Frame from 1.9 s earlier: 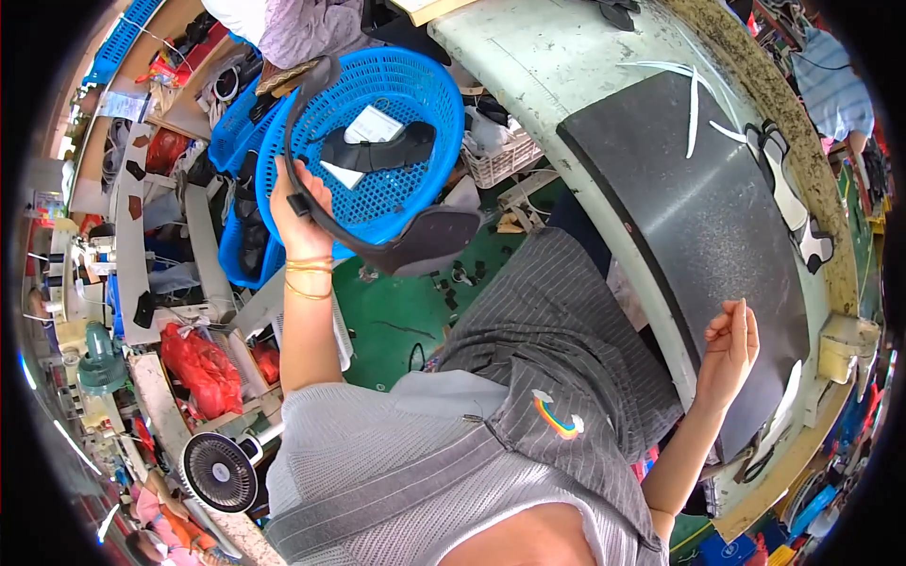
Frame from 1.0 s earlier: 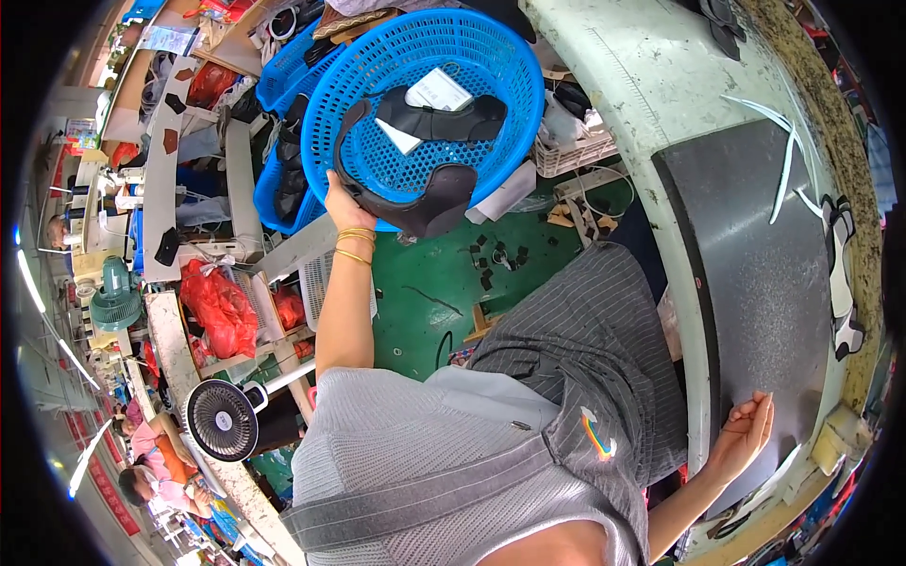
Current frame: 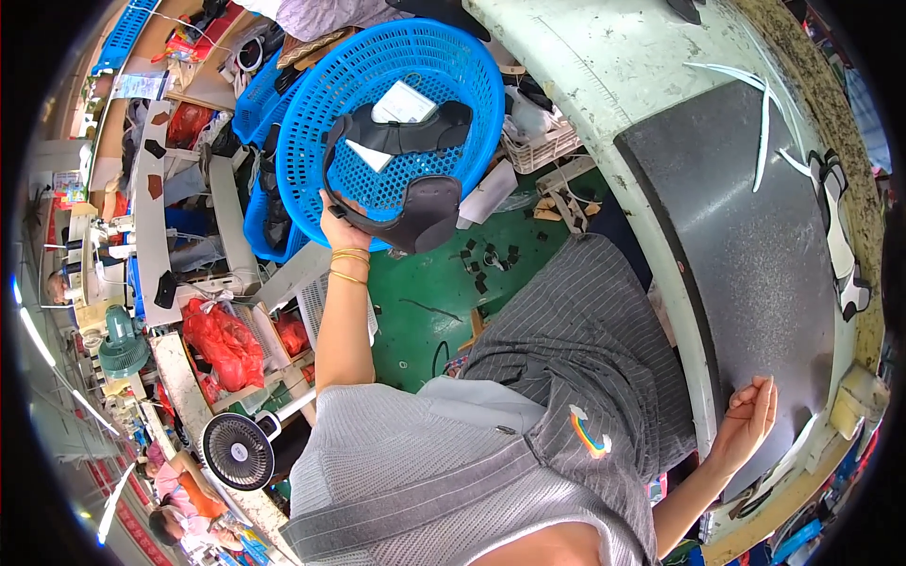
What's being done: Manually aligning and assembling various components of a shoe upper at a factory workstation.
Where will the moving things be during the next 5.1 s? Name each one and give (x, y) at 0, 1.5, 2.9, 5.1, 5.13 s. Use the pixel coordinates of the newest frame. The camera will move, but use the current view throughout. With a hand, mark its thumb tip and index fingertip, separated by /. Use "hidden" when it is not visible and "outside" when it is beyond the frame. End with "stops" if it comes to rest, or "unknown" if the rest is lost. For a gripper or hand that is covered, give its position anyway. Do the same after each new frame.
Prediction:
blue plastic basket: (389, 130) (423, 134) stops
black curved shoe upper: (402, 226) (596, 45) (679, 74) stops
cream and black shoe upper: (838, 238) (838, 238) (770, 359) (746, 365) (746, 365)
white notched reinforcement piece: hidden (821, 444) (790, 411) (775, 348) (762, 338)
left hand: (320, 189)/(335, 195) outside (785, 343)/(800, 328) (732, 384)/(771, 346) (747, 376)/(774, 329)
right hand: (768, 385)/(758, 377) (761, 379)/(746, 375) (776, 445)/(804, 442) (786, 417)/(797, 397) (778, 405)/(788, 386)

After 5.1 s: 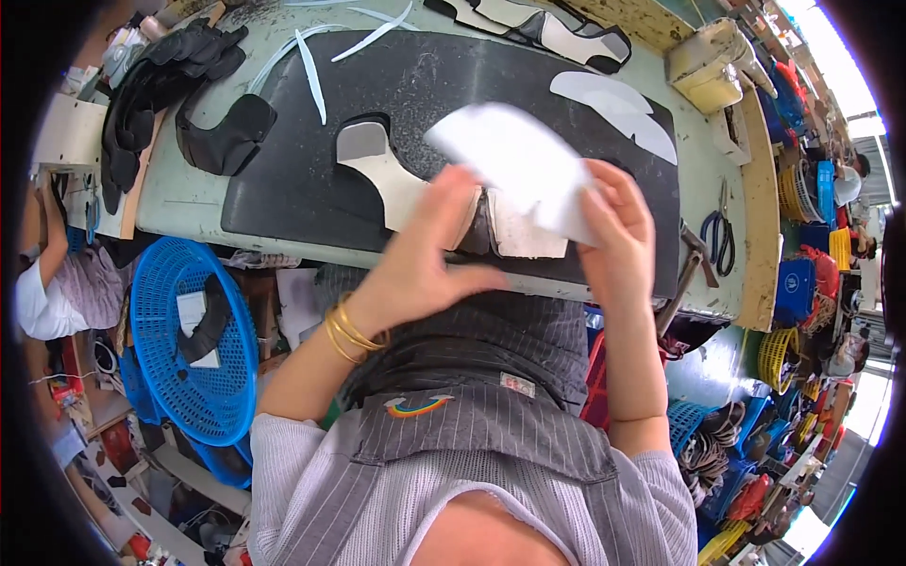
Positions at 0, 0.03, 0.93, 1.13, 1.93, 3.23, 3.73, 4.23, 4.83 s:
white notched reinforcement piece: (512, 167) (492, 179) (481, 226) (479, 228) (485, 227) (472, 217) (504, 243) stops
light blue foam strip: (372, 37) (372, 37) (372, 37) (372, 37) (372, 37) (372, 37) (372, 37) outside (606, 234)
left hand: (486, 253)/(479, 183) (470, 238)/(457, 171) (426, 219)/(413, 183) (428, 223)/(421, 194) (459, 259)/(487, 193) (452, 221)/(471, 207) (451, 268)/(467, 251) (467, 237)/(432, 159) (446, 276)/(453, 237)
right hand: (591, 196)/(587, 166) (568, 200)/(562, 172) (527, 217)/(524, 194) (524, 224)/(521, 200) (498, 272)/(507, 210) (505, 242)/(509, 205) (537, 194)/(515, 175) (396, 11)/(397, 6) (566, 234)/(564, 209)

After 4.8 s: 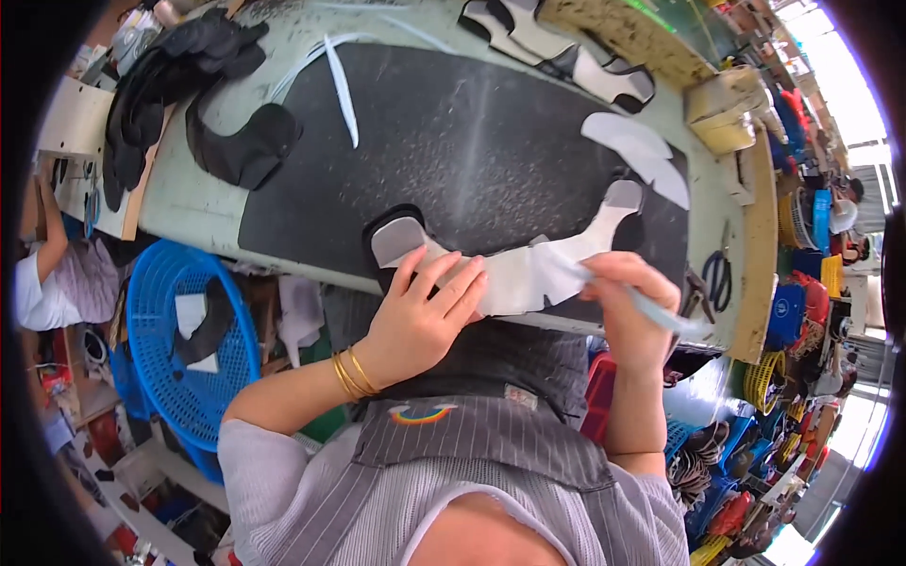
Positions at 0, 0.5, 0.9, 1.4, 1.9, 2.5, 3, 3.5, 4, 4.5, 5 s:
cream and black shoe upper: (512, 280) (496, 295) (496, 292) (490, 297) (501, 294) (503, 294) (511, 292) (504, 288) (588, 237) (506, 245) (509, 255)
white notched reinforcement piece: (517, 280) (497, 302) (497, 299) (495, 304) (513, 301) (513, 300) (526, 295) (530, 293) (591, 255) (503, 270) (510, 280)
light blue foam strip: (630, 294) (476, 311) (483, 310) (529, 288) (513, 277) (512, 279) (513, 279) (504, 273) (574, 196) (496, 246) (496, 251)
left hand: (470, 312)/(482, 279) (447, 325)/(441, 295) (451, 326)/(439, 290) (464, 345)/(455, 283) (509, 359)/(503, 295) (572, 358)/(553, 271) (578, 340)/(566, 258) (544, 328)/(569, 260) (555, 285)/(592, 274) (502, 302)/(521, 289) (511, 337)/(510, 309)
right hand: (593, 289)/(595, 268) (462, 288)/(470, 279) (472, 289)/(481, 277) (519, 287)/(521, 272) (549, 275)/(548, 258) (570, 264)/(578, 254) (593, 245)/(598, 237) (591, 221)/(610, 204) (613, 254)/(560, 273) (542, 270)/(538, 248) (633, 155)/(641, 144)

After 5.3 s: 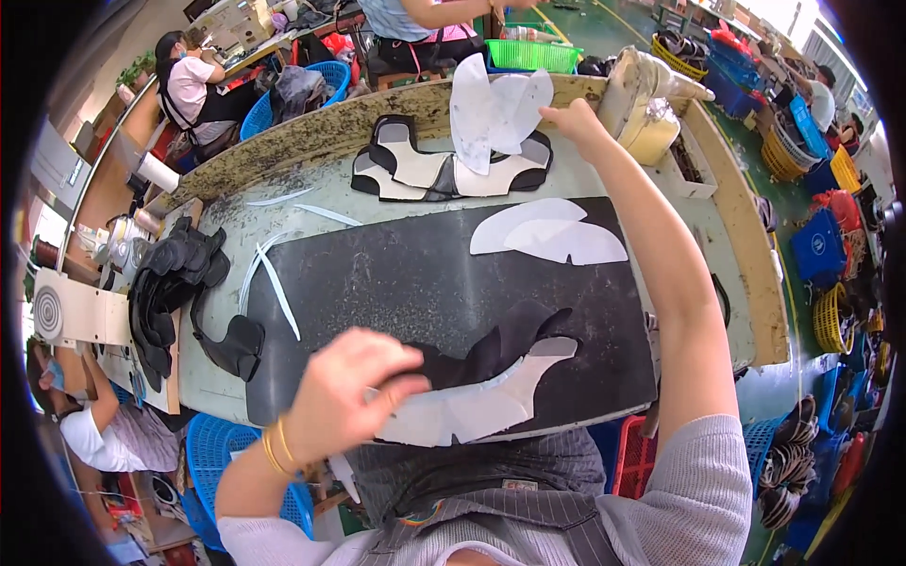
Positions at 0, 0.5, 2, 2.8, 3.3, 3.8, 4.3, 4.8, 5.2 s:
bunch of white reinforcement pieces: (495, 110) (485, 104) (711, 411) (664, 492) (528, 277) (611, 406) (578, 492) (584, 474) (548, 413)
left hand: (420, 383)/(413, 359) (457, 74)/(440, 62) (608, 309)/(602, 248) (580, 290)/(589, 286) (446, 210)/(467, 201) (463, 293)/(514, 236) (504, 385)/(521, 326) (495, 412)/(512, 360) (487, 371)/(505, 325)
right hand: (532, 114)/(552, 116) (505, 88)/(500, 81) (683, 379)/(686, 355) (630, 466)/(633, 468) (676, 491)/(680, 497) (625, 384)/(632, 357) (628, 391)/(628, 368) (749, 310)/(739, 312) (741, 324)/(727, 312)

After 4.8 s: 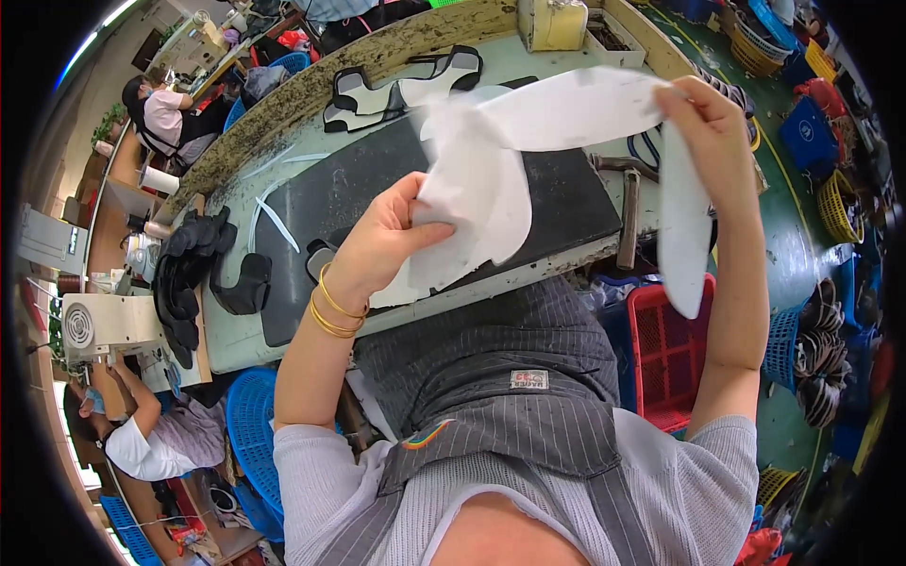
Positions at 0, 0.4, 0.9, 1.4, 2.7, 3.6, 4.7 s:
bunch of white reinforcement pieces: (474, 184) (450, 149) (450, 136) (514, 156) (525, 224) (525, 178) (643, 18)
white speckled reinforcement piece: hidden hidden hidden hidden (493, 229) (461, 185) (404, 112)
left hand: (450, 233)/(457, 187) (434, 195)/(444, 161) (441, 179)/(443, 134) (462, 224)/(468, 185) (456, 231)/(483, 202) (438, 185)/(461, 163) (395, 190)/(391, 166)
right hand: (658, 95)/(652, 103) (679, 131)/(663, 127) (639, 141)/(623, 124) (616, 137)/(620, 153) (516, 96)/(563, 122) (562, 187)/(549, 148) (634, 11)/(655, 25)

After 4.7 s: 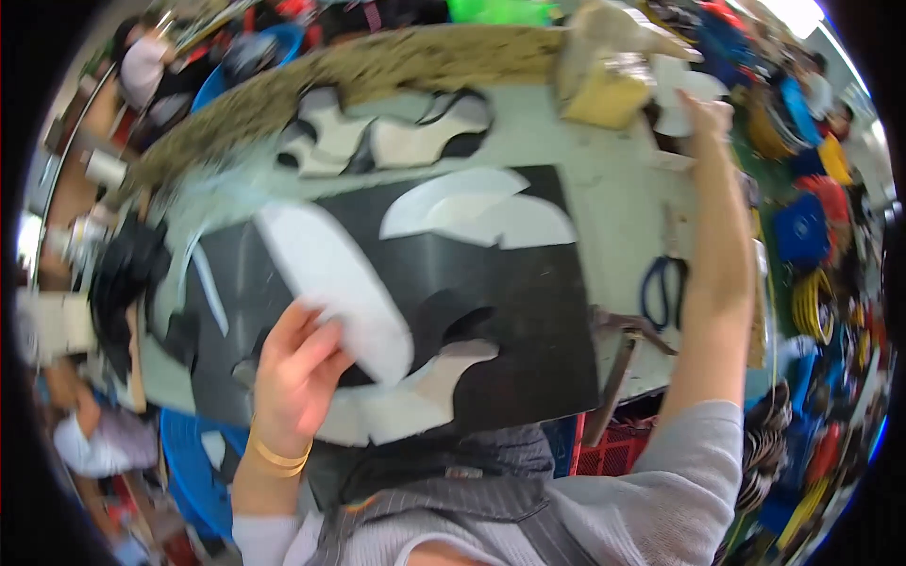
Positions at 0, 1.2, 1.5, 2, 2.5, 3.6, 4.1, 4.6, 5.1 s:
cream and black shoe upper: (382, 403) (382, 403) (382, 403) (382, 403) (382, 403) (356, 411) (367, 399) (360, 413) (364, 422)
white notched reinforcement piece: (379, 416) (379, 416) (379, 416) (379, 416) (379, 416) (358, 428) (370, 415) (363, 426) hidden
light blue foam strip: hidden (341, 413) (341, 413) (341, 413) (341, 413) (337, 405) (350, 394) (345, 405) hidden
white speckled reinforcement piece: (337, 290) (468, 418) (492, 406) (644, 297) hidden (631, 256) stops
left hand: (329, 331)/(327, 290) (452, 454)/(450, 434) (462, 430)/(476, 415) (524, 444)/(530, 439) (334, 412)/(318, 384) (326, 376)/(331, 361) (334, 367)/(337, 343) (332, 396)/(333, 377) (338, 419)/(340, 409)
right hand: (677, 86)/(694, 107) (514, 461)/(511, 436) (541, 445)/(542, 420) (667, 353)/(677, 323) (530, 315)/(534, 254) (371, 424)/(360, 413) (396, 469)/(392, 468) (408, 402)/(380, 363) (414, 427)/(384, 408)

